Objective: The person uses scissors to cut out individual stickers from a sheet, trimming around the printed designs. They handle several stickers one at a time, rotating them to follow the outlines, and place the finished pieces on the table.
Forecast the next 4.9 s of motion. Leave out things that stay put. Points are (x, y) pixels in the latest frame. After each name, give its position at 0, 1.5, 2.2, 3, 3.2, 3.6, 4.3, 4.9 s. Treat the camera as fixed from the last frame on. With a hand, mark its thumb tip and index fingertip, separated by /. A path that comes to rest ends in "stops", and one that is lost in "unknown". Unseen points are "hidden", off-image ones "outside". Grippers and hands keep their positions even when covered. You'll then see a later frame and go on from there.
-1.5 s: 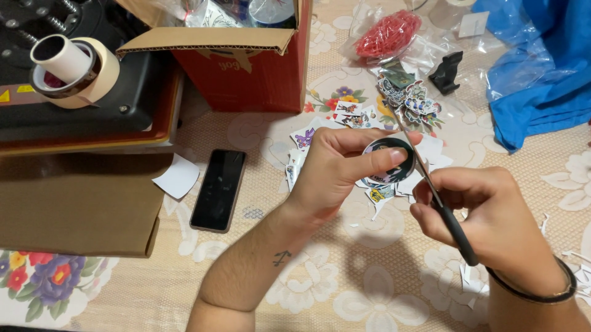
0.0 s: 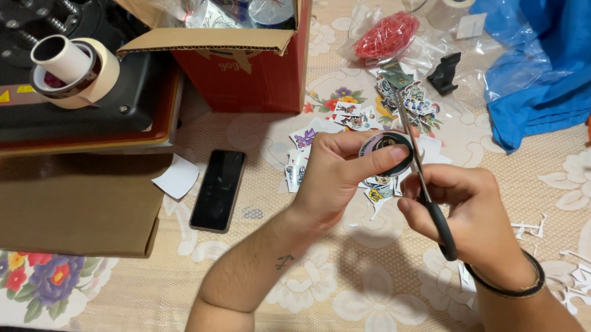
black-handled scissors: (424, 189) (429, 194) (431, 197) (431, 194) (430, 194) (431, 196) (438, 200) (444, 200)
round purple and green sticker: (386, 154) (389, 158) (387, 162) (390, 155) (390, 158) (389, 158) (387, 162) (384, 169)
left hand: (403, 154)/(409, 141) (405, 159)/(411, 142) (404, 165)/(410, 148) (403, 155)/(409, 139) (404, 158)/(411, 144) (404, 161)/(413, 141) (404, 168)/(405, 161) (401, 174)/(401, 171)
right hand: (399, 203)/(409, 203) (403, 207)/(412, 206) (404, 210)/(414, 211) (405, 206)/(414, 207) (403, 205)/(413, 204) (403, 207)/(413, 206) (416, 215)/(426, 218) (425, 222)/(446, 235)

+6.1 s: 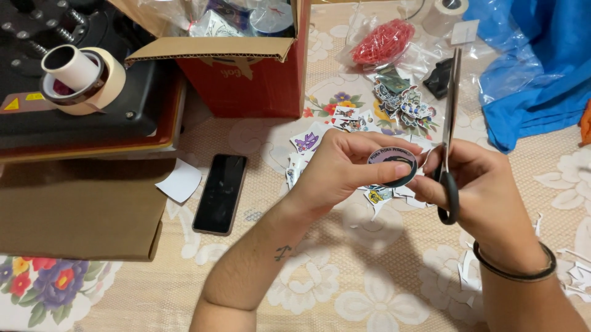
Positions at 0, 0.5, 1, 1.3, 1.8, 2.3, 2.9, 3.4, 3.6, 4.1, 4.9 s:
black-handled scissors: (446, 157) (491, 167) outside (435, 217) (409, 198) (409, 191) (409, 192) (411, 198) (410, 198) (415, 202) (419, 205)
round purple and green sticker: (392, 166) (399, 172) (398, 152) (389, 158) (390, 161) (391, 162) (390, 162) (383, 162) (382, 162) (380, 164) (376, 166)
left hand: (407, 171)/(404, 173) (415, 177)/(422, 161) (408, 150)/(412, 144) (404, 157)/(403, 155) (396, 159)/(396, 157) (399, 161)/(398, 156) (399, 160)/(400, 153) (396, 158)/(357, 176) (395, 160)/(373, 176) (394, 165)/(399, 157) (390, 170)/(399, 161)
right hand: (406, 182)/(427, 177) (451, 187)/(467, 183) (557, 216)/(590, 212) (395, 224)/(416, 218) (378, 201)/(394, 203) (379, 200)/(394, 202) (379, 200)/(395, 202) (386, 207)/(396, 210) (387, 210)/(398, 215) (394, 218)/(407, 223) (399, 225)/(413, 228)

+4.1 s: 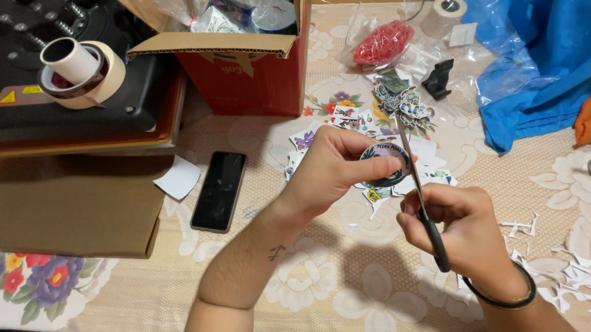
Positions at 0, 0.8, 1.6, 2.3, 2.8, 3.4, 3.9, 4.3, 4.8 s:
black-handled scissors: (421, 203) (425, 205) (434, 204) (419, 255) (422, 249) (420, 258) (420, 278) (414, 284) (414, 284)
round purple and green sticker: (384, 165) (381, 167) (384, 160) (383, 127) (406, 110) (417, 109) stops
left hand: (401, 166)/(406, 157) (398, 170)/(406, 162) (396, 161)/(353, 172) (395, 128)/(396, 120) (418, 102)/(401, 78) (388, 212)/(389, 205) (346, 199)/(352, 190) (347, 200)/(351, 194) (340, 199)/(344, 193)
right hand: (399, 219)/(412, 224) (404, 226)/(418, 229) (410, 224)/(425, 227) (404, 260)/(412, 257) (415, 269)/(413, 246) (441, 292)/(409, 270) (446, 286)/(438, 279) (447, 264)/(436, 261) (422, 85)/(456, 62)

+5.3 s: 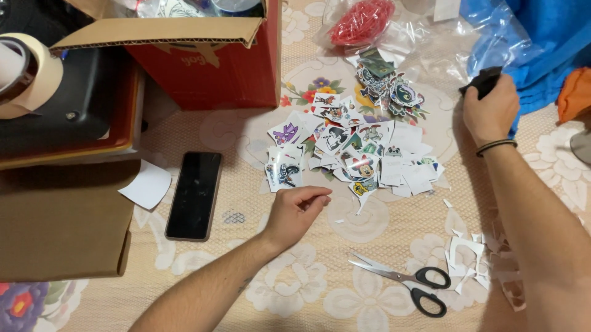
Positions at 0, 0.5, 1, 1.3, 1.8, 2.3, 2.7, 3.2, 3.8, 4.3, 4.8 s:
black plastic holder: (481, 83) (498, 82) stops
stack of colorful cut-out stickers: (404, 100) (408, 101) (412, 98) (415, 94) (455, 91) (462, 86) (461, 87) (460, 85) (461, 82) (442, 85) (441, 85)
bunch of dark green and black-and-white stickers: (376, 73) (376, 73) (376, 73) (376, 73) (390, 66) (387, 72) (398, 68) (403, 66) (402, 58) stops
left hand: (327, 198)/(331, 194) (327, 199)/(331, 193) (327, 199)/(332, 194) (324, 192)/(328, 181) (396, 97)/(401, 81) (362, 82)/(367, 77) (373, 78)/(376, 73) (402, 99)/(401, 71) (370, 98)/(366, 93) (406, 88)/(406, 82) (426, 92)/(422, 82)
right hand: (476, 86)/(495, 83) (391, 100)/(415, 70) (399, 114)/(410, 86) (403, 96)/(427, 88) (446, 81)/(461, 80) (456, 77)/(472, 79) (454, 77)/(469, 74) (454, 75)/(469, 70) (452, 74)/(467, 71) (430, 79)/(445, 77) (437, 76)/(442, 73)

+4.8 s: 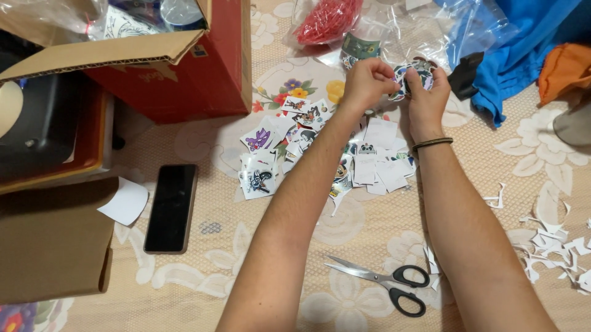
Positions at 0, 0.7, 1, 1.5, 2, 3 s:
stack of colorful cut-out stickers: (415, 79) (448, 71) (451, 71) (451, 71) (471, 62) (411, 97)
bunch of dark green and black-and-white stickers: (360, 52) (359, 53) (349, 51) (322, 61) (312, 69) (312, 69)
clear plastic zip bag: (406, 41) (406, 41) (406, 41) (406, 41) (401, 65) (394, 65)
left hand: (400, 88)/(395, 78) (387, 103)/(374, 92) (345, 83)/(353, 90) (308, 85)/(315, 78) (419, 125)/(410, 116) (388, 68)/(390, 80)
right hand: (411, 69)/(416, 66) (440, 66)/(453, 62) (446, 67)/(461, 64) (446, 66)/(461, 60) (465, 56)/(477, 52) (403, 102)/(393, 81)

